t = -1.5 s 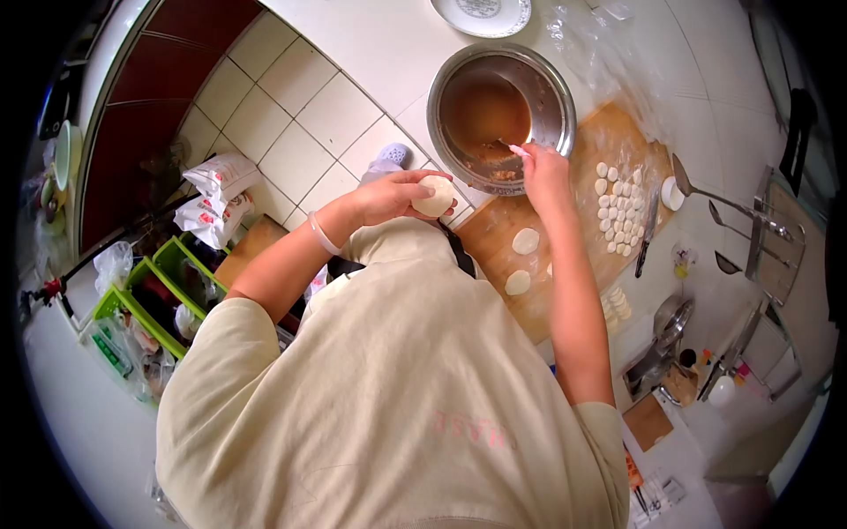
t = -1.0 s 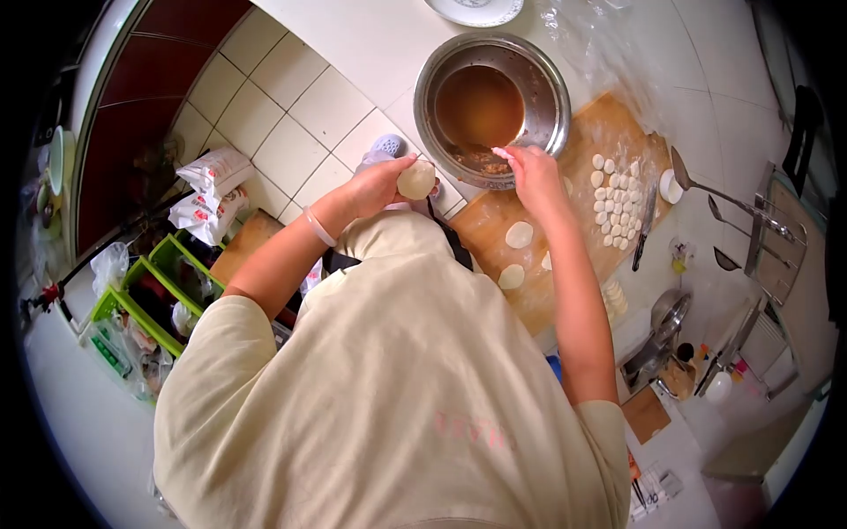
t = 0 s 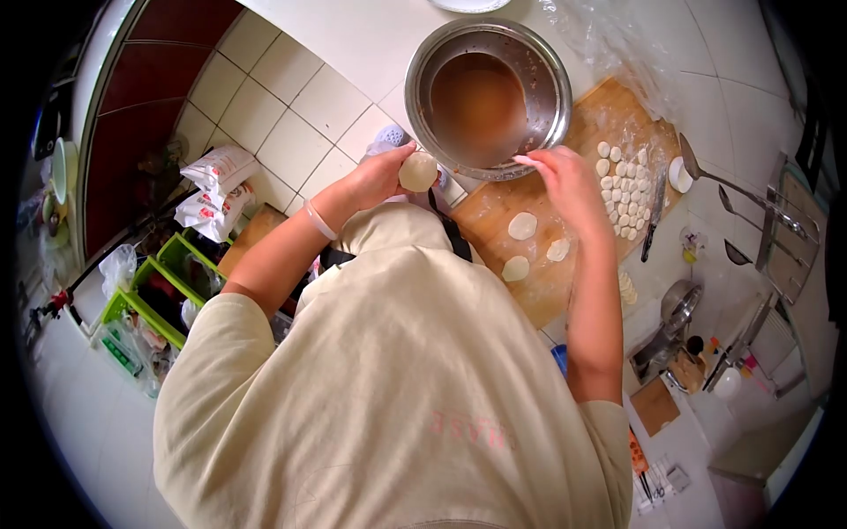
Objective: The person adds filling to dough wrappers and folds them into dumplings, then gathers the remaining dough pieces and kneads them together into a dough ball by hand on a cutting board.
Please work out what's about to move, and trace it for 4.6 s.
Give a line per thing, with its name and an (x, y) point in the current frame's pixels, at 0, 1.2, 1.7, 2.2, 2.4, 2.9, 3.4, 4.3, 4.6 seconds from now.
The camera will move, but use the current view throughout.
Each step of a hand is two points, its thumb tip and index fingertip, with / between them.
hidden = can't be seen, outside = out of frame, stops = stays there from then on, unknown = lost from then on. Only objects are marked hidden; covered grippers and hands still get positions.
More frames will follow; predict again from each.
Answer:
metal spoon with pink handle: (520, 159) (507, 175) (492, 216) (513, 189) (498, 197) (485, 225) (520, 209) (518, 195) (510, 188)
dumpling wrapper with meat filling: (417, 171) (459, 186) (465, 186) (462, 186) (458, 182) (455, 184) (459, 185) stops
left hand: (411, 142)/(437, 161) (451, 153)/(478, 167) (451, 150)/(483, 161) (452, 150)/(484, 162) (447, 149)/(479, 159) (439, 156)/(470, 163) (446, 156)/(479, 163) stops
right hand: (537, 159)/(527, 153) (519, 184)/(518, 173) (505, 239)/(505, 213) (523, 201)/(523, 186) (510, 214)/(514, 198) (494, 253)/(497, 227) (526, 228)/(530, 206) (530, 210)/(525, 195) (522, 196)/(520, 187)

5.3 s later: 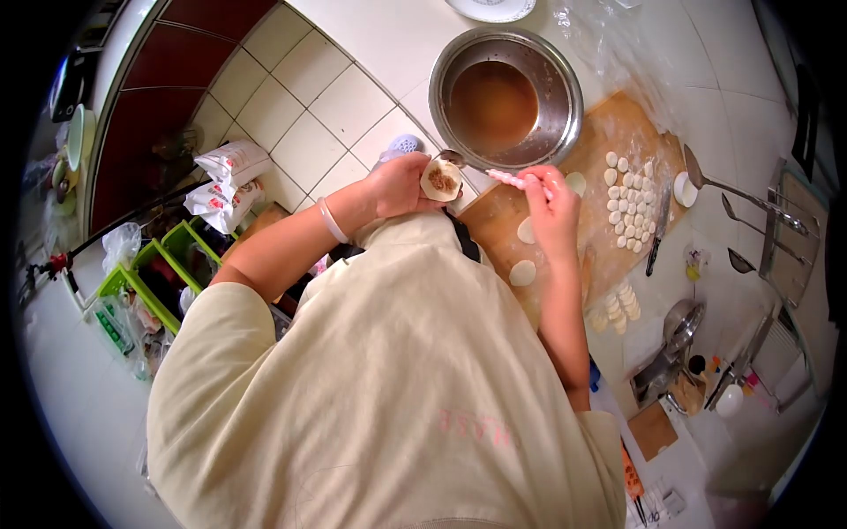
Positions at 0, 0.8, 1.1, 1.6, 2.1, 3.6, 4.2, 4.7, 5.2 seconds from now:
metal spoon with pink handle: (492, 173) (548, 189) (554, 195) (508, 141) (499, 104) stops
dumpling wrapper with meat filling: (441, 180) (529, 131) (526, 126) (499, 93) (568, 158) (586, 209) stops
left hand: (431, 158)/(458, 173) (500, 82)/(550, 117) (497, 77)/(542, 113) (474, 58)/(515, 70) (551, 92)/(591, 136) (573, 214)/(598, 147) (579, 223)/(601, 164) (571, 224)/(628, 170) (571, 225)/(622, 162)
right hand: (532, 174)/(524, 175) (573, 235)/(575, 213) (579, 238)/(583, 217) (515, 157)/(519, 140) (582, 190)/(592, 192) (601, 232)/(623, 216) (606, 242)/(627, 241) (595, 232)/(618, 219) (587, 227)/(615, 215)

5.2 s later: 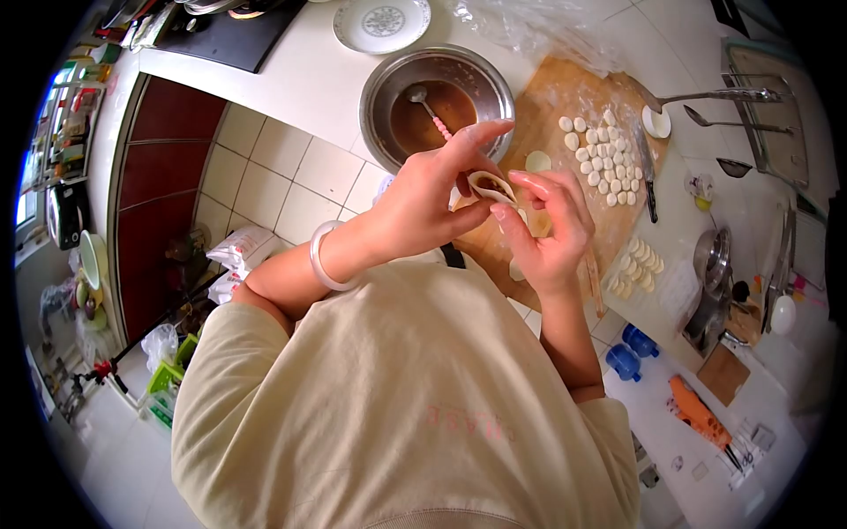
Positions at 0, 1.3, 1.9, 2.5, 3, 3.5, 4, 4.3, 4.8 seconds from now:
dumpling wrapper with meat filling: (491, 189) (496, 171) (561, 206) (524, 196) (575, 187) (621, 247) (634, 262) (618, 269) (627, 281)
left hand: (488, 204)/(504, 124) (489, 187)/(502, 140) (553, 211)/(561, 193) (521, 201)/(515, 186) (573, 194)/(571, 174) (616, 252)/(626, 239) (608, 239)/(617, 214) (629, 267)/(633, 256) (635, 278)/(642, 285)
right hand: (499, 200)/(518, 177) (498, 180)/(513, 148) (644, 162)/(649, 163) (642, 112)/(642, 114) (656, 135)/(658, 132) (631, 253)/(623, 217) (655, 266)/(627, 253) (636, 263)/(613, 252) (635, 275)/(621, 261)

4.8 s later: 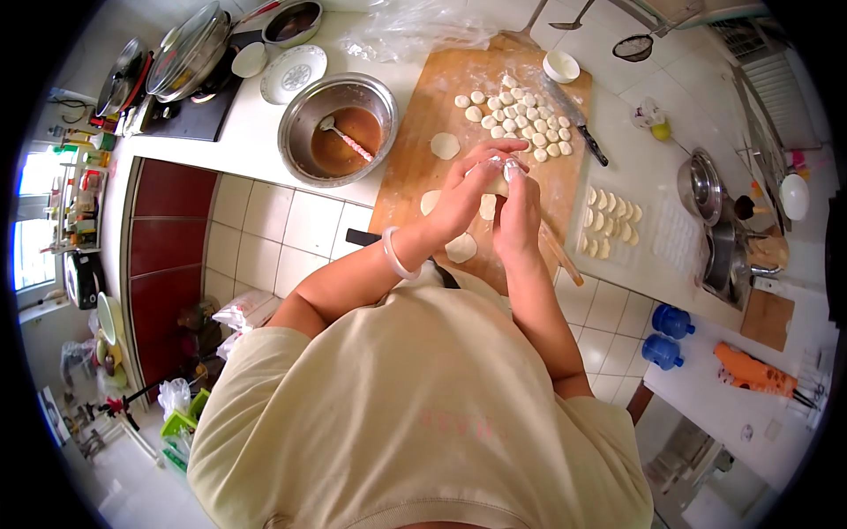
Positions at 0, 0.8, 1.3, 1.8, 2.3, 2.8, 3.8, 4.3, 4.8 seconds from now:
dumpling wrapper with meat filling: (499, 177) (511, 170) (549, 170) (546, 176) (529, 181) (525, 188) (603, 243) (616, 248) hidden
left hand: (498, 165)/(522, 174) (520, 167)/(537, 167) (526, 175)/(531, 168) (527, 179)/(535, 168) (520, 191)/(530, 168) (525, 200)/(528, 138) (554, 249)/(565, 214) (454, 251)/(448, 225) (434, 208)/(433, 194)
right hand: (509, 168)/(485, 162) (529, 164)/(501, 161) (580, 169)/(554, 147) (539, 175)/(546, 133) (528, 190)/(574, 152) (543, 206)/(565, 176) (605, 242)/(600, 238) (616, 248)/(618, 248) (482, 198)/(481, 191)

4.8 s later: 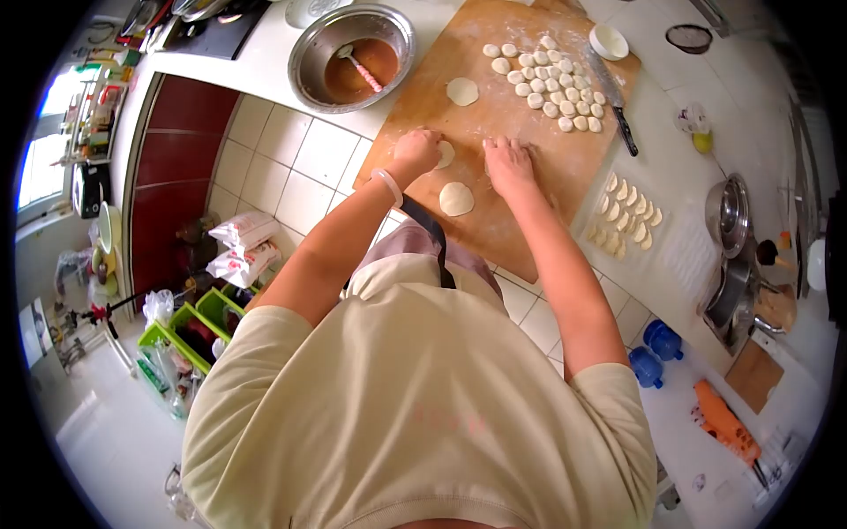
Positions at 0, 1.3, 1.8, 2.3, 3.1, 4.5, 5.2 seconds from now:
flat round dough wrapper: (462, 91) (486, 92) hidden hidden hidden hidden hidden
small wrinkled dough wrapper: (504, 153) (546, 84) hidden hidden hidden hidden hidden
bunch of white dough pieces: (553, 82) (543, 76) (545, 82) (530, 80) (512, 80) (498, 81) (489, 125)
left hand: (436, 153)/(439, 139) (489, 98)/(490, 83) (560, 60)/(565, 39) (555, 42)/(558, 28) (516, 54)/(514, 61) (501, 51)/(496, 56) (496, 117)/(488, 80)
right hand: (488, 152)/(491, 145) (565, 100)/(581, 82) (561, 70)/(579, 56) (555, 46)/(558, 40) (529, 62)/(523, 64) (514, 57)/(505, 60) (507, 82)/(505, 76)

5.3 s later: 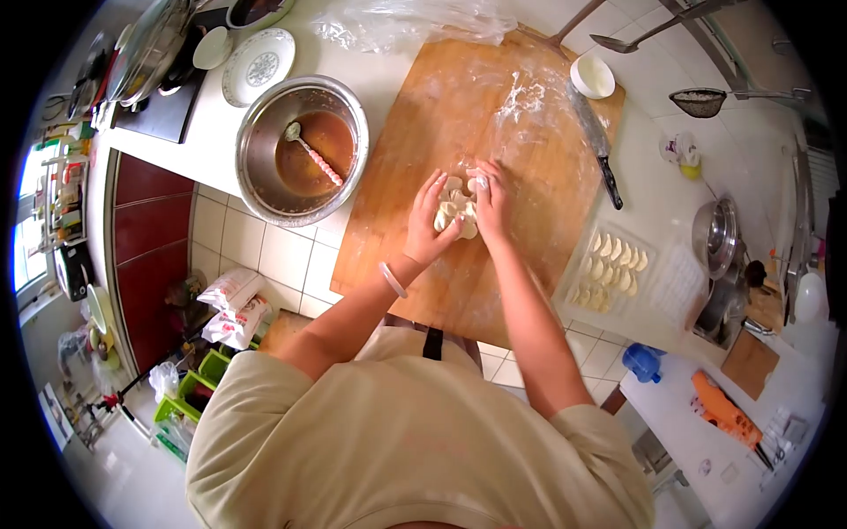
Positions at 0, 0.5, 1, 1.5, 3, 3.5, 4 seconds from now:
bunch of white dough pieces: (458, 209) (432, 213) (456, 222) (427, 226) (424, 243) (441, 221) (434, 224)
left hand: (463, 219)/(450, 177) (428, 187)/(434, 175) (464, 213)/(459, 203) (453, 174)/(454, 180) (440, 226)/(441, 218) (476, 173)/(466, 182) (470, 219)/(466, 213)
right hand: (477, 178)/(471, 172) (442, 208)/(448, 190) (481, 224)/(484, 203) (442, 231)/(452, 209) (439, 270)/(449, 247) (443, 233)/(455, 217) (464, 257)/(474, 236)

